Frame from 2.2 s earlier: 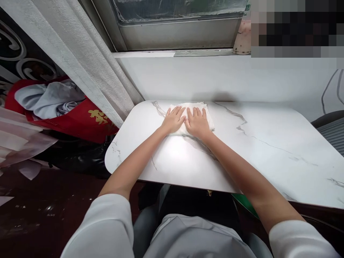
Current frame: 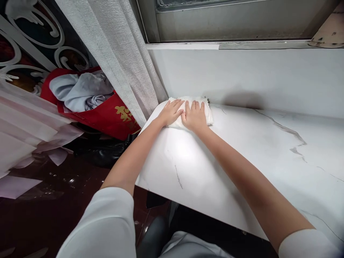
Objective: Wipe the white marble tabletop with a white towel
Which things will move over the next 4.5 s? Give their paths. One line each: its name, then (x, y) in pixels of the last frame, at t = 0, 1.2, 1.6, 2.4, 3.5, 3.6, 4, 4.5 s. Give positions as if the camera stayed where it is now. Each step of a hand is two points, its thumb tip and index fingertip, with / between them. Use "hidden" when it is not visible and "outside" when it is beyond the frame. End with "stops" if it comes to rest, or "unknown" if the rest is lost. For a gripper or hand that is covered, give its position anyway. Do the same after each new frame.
white towel: (188, 113) (166, 142) (172, 116) (175, 114) (170, 154) (176, 143) (186, 115) (191, 110)
left hand: (183, 110)/(184, 102) (158, 138)/(161, 127) (167, 111)/(170, 105) (169, 109)/(172, 103) (165, 150)/(167, 136) (170, 139)/(171, 127) (184, 111)/(185, 104) (187, 105)/(188, 99)
right hand: (184, 112)/(187, 101) (158, 143)/(164, 127) (168, 115)/(173, 105) (170, 113)/(175, 104) (166, 155)/(171, 138) (171, 143)/(175, 129) (186, 113)/(186, 104) (190, 107)/(190, 99)

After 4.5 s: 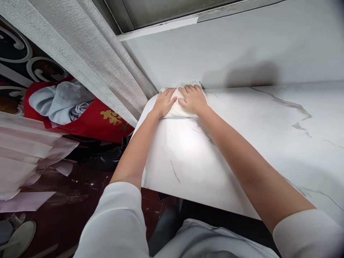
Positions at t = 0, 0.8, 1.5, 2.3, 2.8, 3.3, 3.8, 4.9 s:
white towel: (182, 101) (196, 153) (213, 157) (224, 100) (240, 122) (277, 191) (277, 167) (285, 105)
left hand: (176, 97)/(177, 90) (191, 149)/(191, 132) (210, 152)/(211, 134) (220, 93)/(219, 84) (235, 117)/(231, 104) (282, 187)/(269, 156) (282, 163)/(274, 138) (289, 95)/(281, 84)
right hand: (179, 98)/(179, 89) (195, 155)/(194, 134) (211, 159)/(213, 137) (225, 96)/(222, 85) (241, 121)/(238, 106) (285, 197)/(277, 162) (288, 168)/(277, 140) (298, 91)/(290, 83)

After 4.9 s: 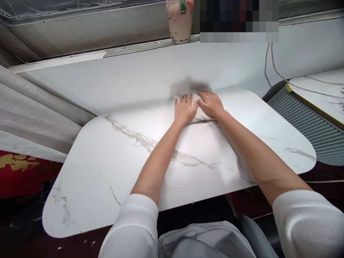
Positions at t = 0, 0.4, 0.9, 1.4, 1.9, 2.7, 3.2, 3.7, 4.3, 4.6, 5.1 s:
white towel: (198, 108) (208, 124) (227, 160) (232, 139) (231, 107) (237, 109) (268, 152) (277, 156) (250, 108) (242, 100) (239, 98)
left hand: (195, 102)/(191, 95) (208, 121)/(206, 107) (233, 157)/(228, 141) (236, 133)/(230, 122) (230, 101)/(230, 94) (236, 106)/(234, 98) (272, 148)/(265, 131) (283, 154)/(275, 135) (250, 105)/(250, 95) (240, 95)/(242, 88) (242, 89)/(240, 85)
right hand: (199, 99)/(196, 94) (210, 118)/(208, 108) (232, 152)/(229, 135) (238, 132)/(233, 121) (233, 100)/(228, 94) (238, 104)/(233, 97) (273, 145)/(264, 129) (282, 150)/(272, 133) (251, 102)/(245, 95) (244, 93)/(238, 88) (242, 91)/(238, 86)

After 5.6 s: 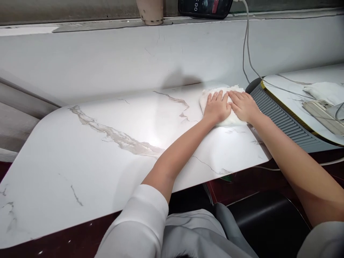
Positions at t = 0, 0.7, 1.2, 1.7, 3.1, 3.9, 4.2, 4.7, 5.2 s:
white towel: (227, 107) (236, 150) (213, 117) (196, 97) (192, 167) (166, 106) (165, 102) (164, 110) (157, 165)
left hand: (226, 104)/(227, 94) (235, 149)/(234, 132) (212, 113)/(213, 103) (194, 89)/(197, 83) (187, 165)/(189, 146) (162, 102)/(165, 93) (159, 95)/(163, 87) (158, 107)/(161, 97) (149, 165)/(154, 145)
right hand: (230, 103)/(227, 93) (239, 147)/(235, 130) (215, 112)/(214, 102) (198, 89)/(196, 84) (191, 163)/(191, 141) (165, 100)/(166, 92) (164, 94)/(165, 89) (162, 106)/(163, 95) (153, 163)/(154, 141)

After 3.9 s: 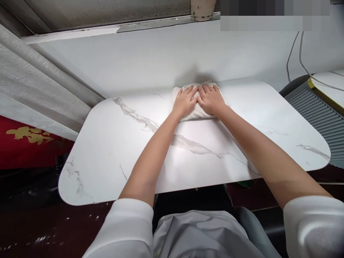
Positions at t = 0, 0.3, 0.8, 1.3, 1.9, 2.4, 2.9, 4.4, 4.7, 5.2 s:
white towel: (197, 102) (196, 97) (196, 105) (193, 157) (176, 140) (163, 102) (162, 103) (134, 138) (127, 118) (119, 107)
left hand: (195, 97)/(198, 88) (192, 90)/(196, 83) (192, 102)/(194, 93) (187, 155)/(190, 138) (170, 138)/(172, 123) (156, 96)/(161, 88) (156, 98)/(160, 90) (124, 136)/(128, 123) (116, 115)/(122, 105) (109, 101)/(115, 94)
right hand: (198, 95)/(198, 88) (196, 89)/(196, 85) (195, 101)/(196, 91) (190, 154)/(190, 134) (174, 136)/(173, 120) (160, 95)/(161, 92) (160, 97)/(160, 90) (128, 135)/(129, 120) (120, 113)/(122, 104) (111, 101)/(116, 95)

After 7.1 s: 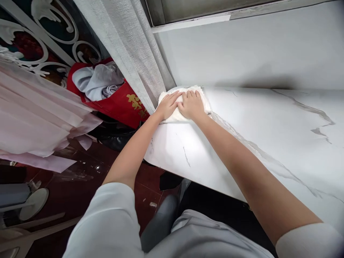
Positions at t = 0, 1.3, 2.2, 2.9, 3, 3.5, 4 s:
white towel: (182, 105) (210, 154) (234, 112) (239, 101) (242, 104) (272, 169) (282, 181)
left hand: (180, 100)/(183, 94) (204, 150)/(208, 134) (232, 107)/(237, 97) (238, 93)/(242, 83) (239, 98)/(243, 87) (271, 162)/(274, 141) (285, 176)/(287, 152)
right hand: (180, 102)/(184, 94) (208, 151)/(209, 133) (235, 108)/(236, 96) (243, 94)/(240, 87) (246, 98)/(243, 90) (275, 164)/(271, 142) (288, 177)/(285, 152)

